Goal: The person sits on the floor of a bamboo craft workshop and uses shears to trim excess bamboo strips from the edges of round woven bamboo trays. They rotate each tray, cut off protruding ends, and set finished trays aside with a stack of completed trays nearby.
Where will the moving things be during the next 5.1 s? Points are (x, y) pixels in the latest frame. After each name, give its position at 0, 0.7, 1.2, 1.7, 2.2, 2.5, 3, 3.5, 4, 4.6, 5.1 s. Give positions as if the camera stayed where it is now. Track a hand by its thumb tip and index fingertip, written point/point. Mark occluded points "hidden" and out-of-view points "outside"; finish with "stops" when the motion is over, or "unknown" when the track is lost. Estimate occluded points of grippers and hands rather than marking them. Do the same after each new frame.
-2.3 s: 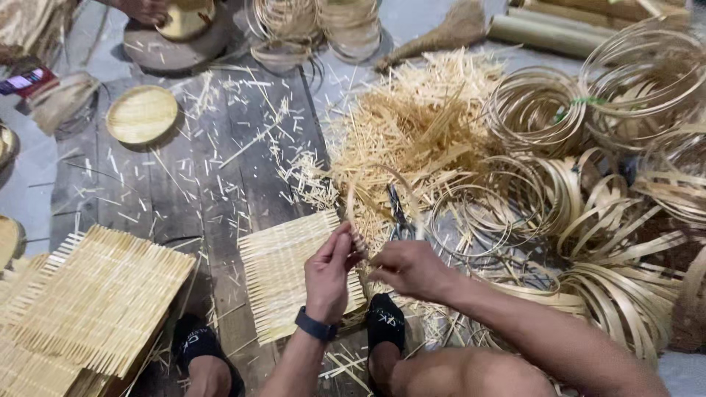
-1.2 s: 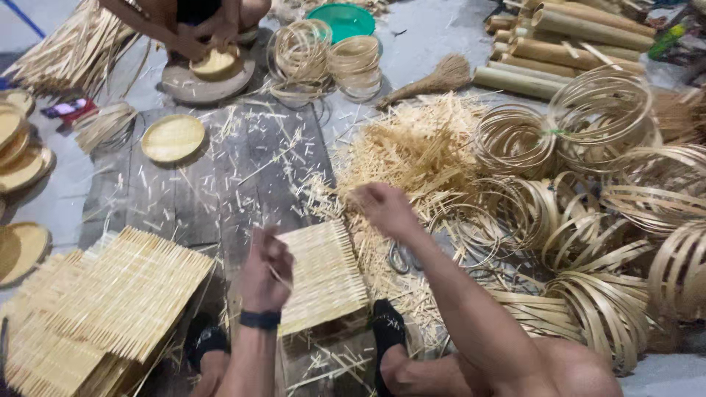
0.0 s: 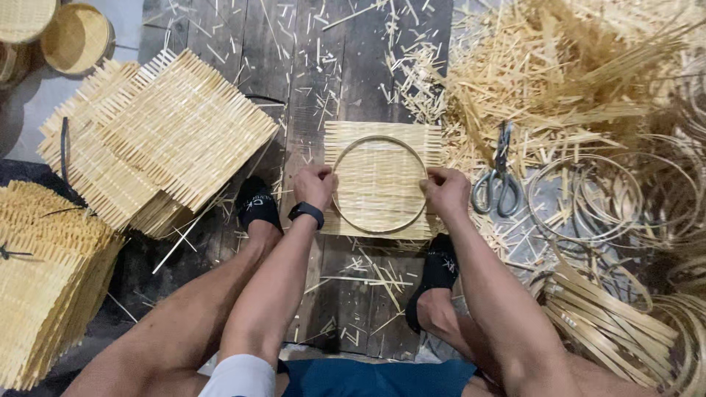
bamboo rim hoop: (379, 184) (380, 176) (358, 165) (373, 158) (375, 154) (378, 163) (382, 169) (382, 175) (372, 181) (385, 190) hidden
woven bamboo mat for a tray: (381, 182) (381, 182) (381, 182) (376, 145) (377, 155) (378, 163) (383, 171) (384, 179) (371, 184) (385, 190) (395, 199)
metal shears: (499, 179) (499, 179) (499, 179) (499, 179) (499, 179) (499, 179) (499, 179) (499, 179) (499, 179) (499, 179) (477, 169)
left hand: (334, 172)/(329, 167) (339, 170)/(335, 164) (316, 159)/(312, 152) (364, 109)/(366, 104) (375, 109)/(376, 109) (379, 113)/(369, 126) (371, 124)/(368, 124) (369, 117)/(367, 119) (338, 146)/(331, 162) (385, 155)/(378, 144) (370, 236)/(384, 227)
right hand: (424, 180)/(431, 171) (421, 164)/(426, 161) (403, 151)/(406, 150) (336, 201)/(343, 161) (395, 117)/(391, 103) (398, 114)/(397, 130) (403, 111)/(401, 134) (373, 112)/(374, 122) (357, 128)/(368, 133) (506, 186)/(520, 174) (483, 200)/(512, 184)

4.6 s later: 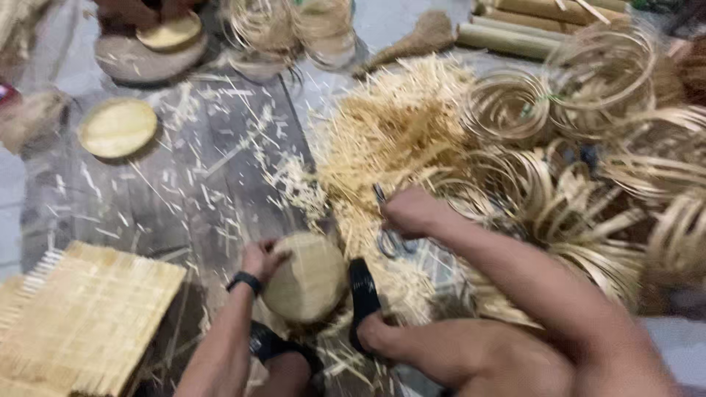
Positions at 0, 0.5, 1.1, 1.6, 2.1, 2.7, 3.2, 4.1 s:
woven bamboo mat for a tray: (303, 277) (319, 281) (315, 240) (310, 253) (313, 249) (312, 255) (315, 251) (312, 247)
round wooden mold stool: (306, 289) (319, 281) (315, 240) (310, 251) (311, 247) (313, 253) (315, 249) (311, 247)
metal shears: (389, 229) (395, 221) (412, 223) (366, 268) (365, 252) (370, 239) (357, 236) (368, 234)
left hand: (289, 247)/(281, 241) (309, 326)/(319, 311) (341, 253)/(302, 221) (338, 267)/(309, 227) (334, 273)/(314, 226) (314, 274)/(325, 236) (342, 253)/(316, 227) (331, 252)/(317, 216)
right hand: (386, 227)/(392, 215) (392, 248)/(406, 225) (404, 236)/(413, 224) (355, 270)/(373, 281) (378, 252)/(387, 237) (366, 236)/(381, 221) (366, 232)/(375, 216) (376, 225)/(376, 213)

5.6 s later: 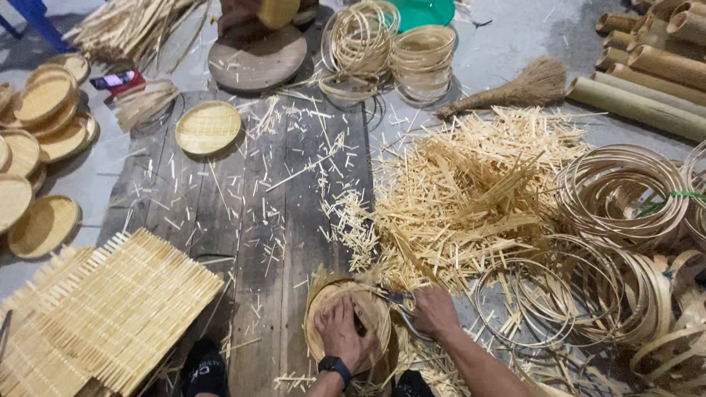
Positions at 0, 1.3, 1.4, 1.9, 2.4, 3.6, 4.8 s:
woven bamboo mat for a tray: (347, 325) (345, 328) (350, 330) (345, 335) (346, 340) (352, 347) (351, 314)
round wooden mold stool: (347, 324) (346, 327) (352, 330) (346, 335) (345, 343) (354, 344) (364, 317)
metal shears: (402, 304) (407, 312) (401, 313) (401, 307) (429, 298) stops
left hand: (371, 332)/(345, 293) (369, 344)/(343, 295) (368, 350)/(348, 297) (351, 354)/(367, 307) (333, 287)/(326, 290) (322, 328)/(314, 325) (336, 344)/(332, 322)
right hand: (417, 311)/(422, 299) (407, 316)/(419, 297) (414, 317)/(420, 298) (415, 313)/(413, 303) (429, 323)/(449, 300) (388, 344)/(390, 349) (367, 334)/(378, 316)

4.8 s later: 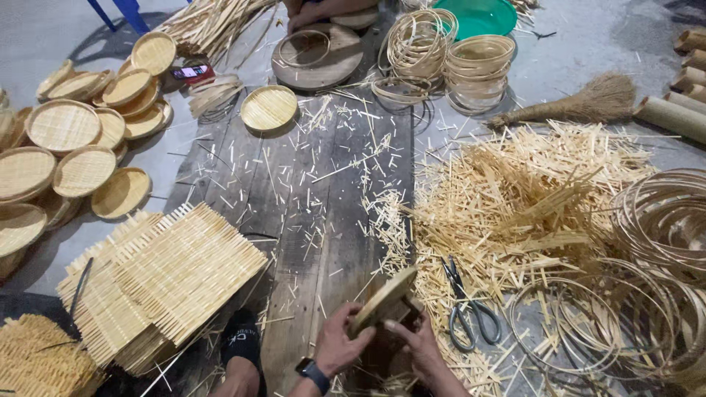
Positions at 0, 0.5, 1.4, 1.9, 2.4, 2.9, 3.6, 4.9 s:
woven bamboo mat for a tray: (382, 300) (383, 282) (339, 176) (328, 145) stops
round wooden mold stool: (393, 309) (396, 301) (452, 341) (382, 316) (362, 314) hidden hidden hidden
woven bamboo mat for a tray: (190, 270) (190, 270) (190, 270) (190, 270) (191, 258) (359, 309) (341, 332) (352, 328)
left hand: (364, 327)/(362, 307) (378, 284)/(377, 274) (318, 242)/(322, 240) (349, 297)/(342, 291) (221, 278)/(213, 266) (353, 363)/(372, 347) (302, 332)/(297, 332) (411, 332)/(423, 350)
right hand: (393, 325)/(405, 312) (391, 307)/(390, 297) (473, 348)/(459, 332) (411, 325)/(401, 322) (393, 333)/(393, 341) (417, 321)/(409, 327) (445, 328)/(460, 321) (413, 368)/(421, 349)

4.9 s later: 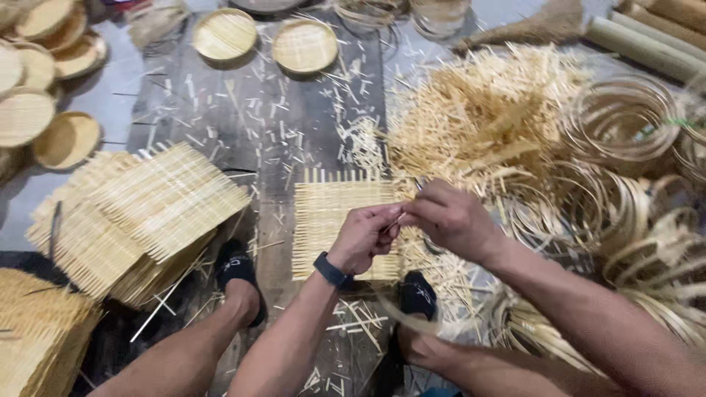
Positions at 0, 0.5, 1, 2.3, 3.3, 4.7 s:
bamboo rim hoop: (414, 276) (401, 297) (363, 176) (351, 242) (343, 234) (340, 230)
left hand: (394, 206)/(404, 219) (348, 182)/(358, 227) (286, 166)/(308, 168) (301, 197)/(303, 216) (302, 230)/(299, 223) (303, 221)/(297, 218)
right hand: (400, 221)/(405, 205) (371, 228)/(364, 223) (438, 156)/(415, 168) (405, 194)/(395, 213) (381, 227)/(384, 221) (376, 216)/(380, 216)

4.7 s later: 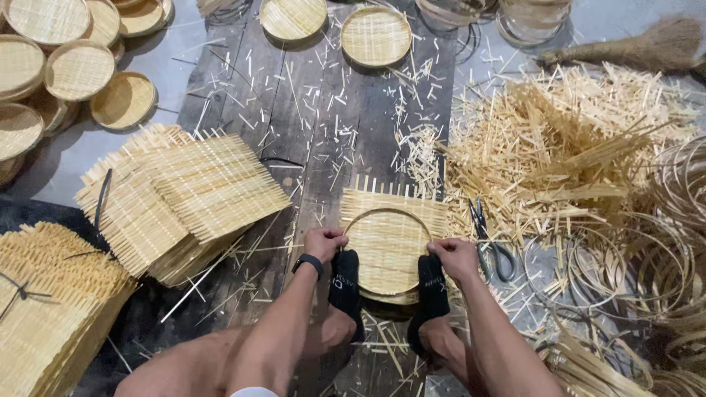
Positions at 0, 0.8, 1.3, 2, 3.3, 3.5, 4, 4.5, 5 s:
left hand: (350, 235)/(344, 230) (388, 210)/(388, 205) (387, 209)/(389, 206) (394, 200)/(385, 207) (397, 198)/(389, 207) (396, 200)/(388, 207) (361, 213)/(358, 215) (361, 208)/(353, 218) (384, 201)/(371, 215)
right hand: (429, 244)/(432, 244) (363, 292)/(371, 249) (362, 292)/(368, 256) (406, 210)/(408, 203) (413, 200)/(411, 217) (412, 206)/(409, 216) (374, 203)/(397, 186) (374, 200)/(385, 216) (406, 202)/(406, 221)

